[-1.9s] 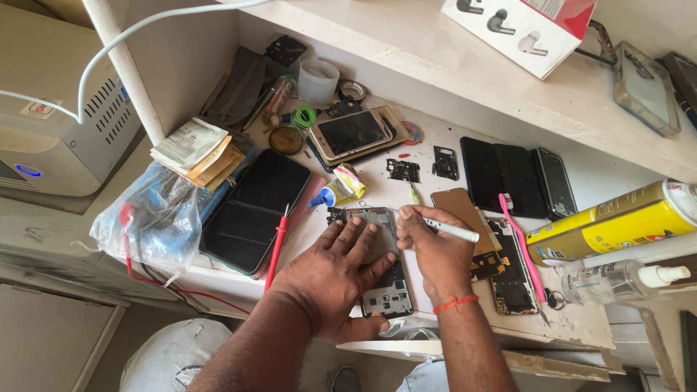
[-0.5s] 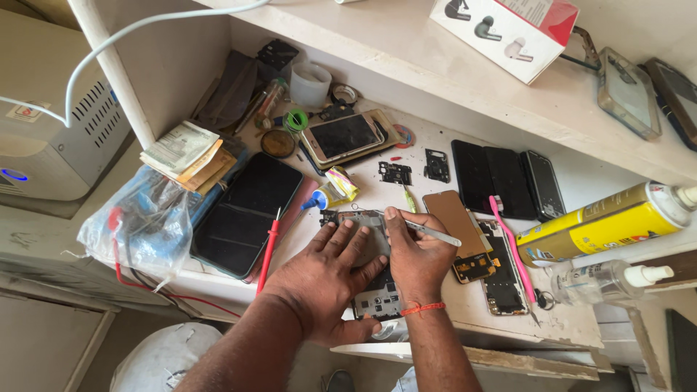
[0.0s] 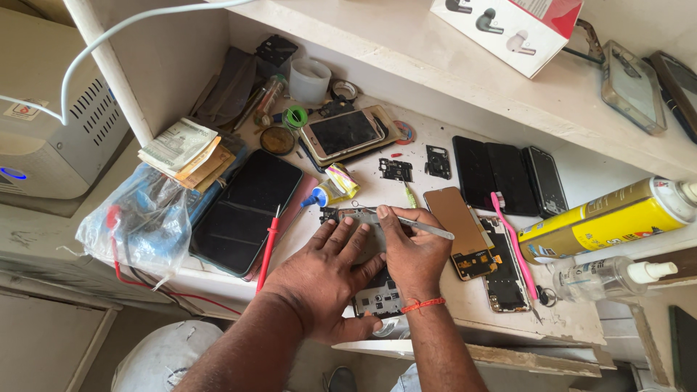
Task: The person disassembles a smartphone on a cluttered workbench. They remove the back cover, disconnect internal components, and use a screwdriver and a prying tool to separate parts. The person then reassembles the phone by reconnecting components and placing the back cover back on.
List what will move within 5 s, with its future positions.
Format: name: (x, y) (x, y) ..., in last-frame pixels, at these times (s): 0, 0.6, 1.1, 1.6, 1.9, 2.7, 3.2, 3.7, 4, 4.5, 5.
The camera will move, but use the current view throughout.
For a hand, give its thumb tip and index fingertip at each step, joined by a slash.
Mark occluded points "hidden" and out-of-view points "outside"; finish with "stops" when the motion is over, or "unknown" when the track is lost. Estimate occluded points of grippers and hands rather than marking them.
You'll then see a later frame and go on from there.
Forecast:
slim metal scalpel-like prying tool: (408, 222) (417, 222) (415, 224) (406, 226) (403, 226) (410, 226) (443, 260) (462, 297) (457, 301) (456, 306) (457, 287)
left hand: (376, 326)/(379, 253) (374, 326)/(380, 253) (374, 325)/(379, 253) (373, 325)/(378, 253) (375, 325)/(378, 251) (374, 325)/(378, 253) (375, 327)/(379, 253) (375, 329)/(378, 252) (357, 318)/(381, 250) (366, 321)/(382, 252) (369, 336)/(378, 252)
right hand: (383, 209)/(387, 213) (392, 209)/(397, 211) (391, 209)/(396, 212) (385, 211)/(389, 213) (381, 211)/(385, 215) (390, 211)/(395, 215) (407, 250)/(412, 257) (424, 298)/(431, 302) (421, 304)/(427, 305) (430, 304)/(429, 304) (433, 288)/(428, 294)

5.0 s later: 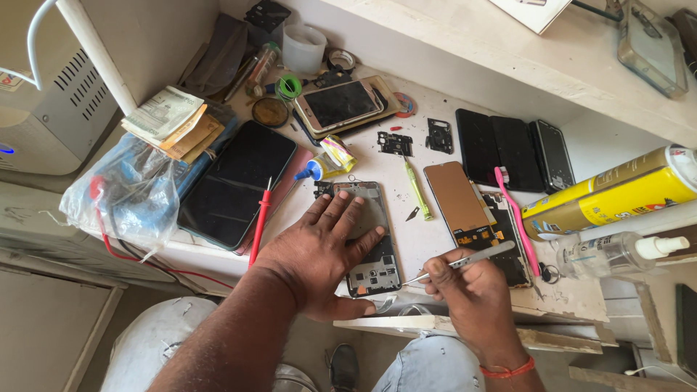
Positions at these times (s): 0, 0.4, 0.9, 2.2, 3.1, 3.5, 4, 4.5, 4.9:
slim metal scalpel-like prying tool: (458, 264) (453, 260) (451, 281) (414, 320) (401, 340) (398, 343) (394, 347) (392, 349) (388, 347)
left hand: (367, 312)/(376, 227) (368, 308)/(377, 227) (349, 296)/(383, 227) (355, 295)/(383, 228) (354, 293)/(381, 228) (360, 305)/(375, 221) (353, 303)/(364, 207) (362, 304)/(358, 212) (364, 304)/(361, 214)
right hand: (433, 265)/(428, 270) (427, 262)/(426, 269) (426, 281)/(421, 283) (384, 311)/(389, 302) (366, 326)/(373, 307) (377, 337)/(384, 314) (369, 334)/(376, 312) (371, 335)/(376, 316) (364, 330)/(370, 311)

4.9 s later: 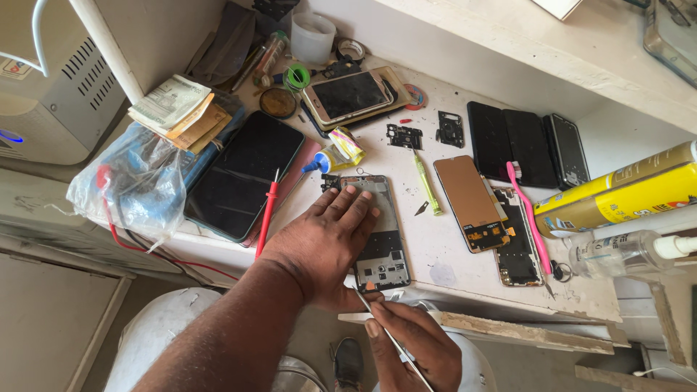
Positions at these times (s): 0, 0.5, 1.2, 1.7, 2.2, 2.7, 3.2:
slim metal scalpel-like prying tool: (395, 342) (401, 343) (403, 345) (404, 342) (392, 323) (397, 317) (392, 284)
right hand: (371, 325)/(378, 305) (379, 328)/(384, 310) (379, 330)/(384, 312) (377, 320)/(380, 301) (369, 296)/(372, 280) (371, 294)/(375, 280) (366, 259)/(369, 246)

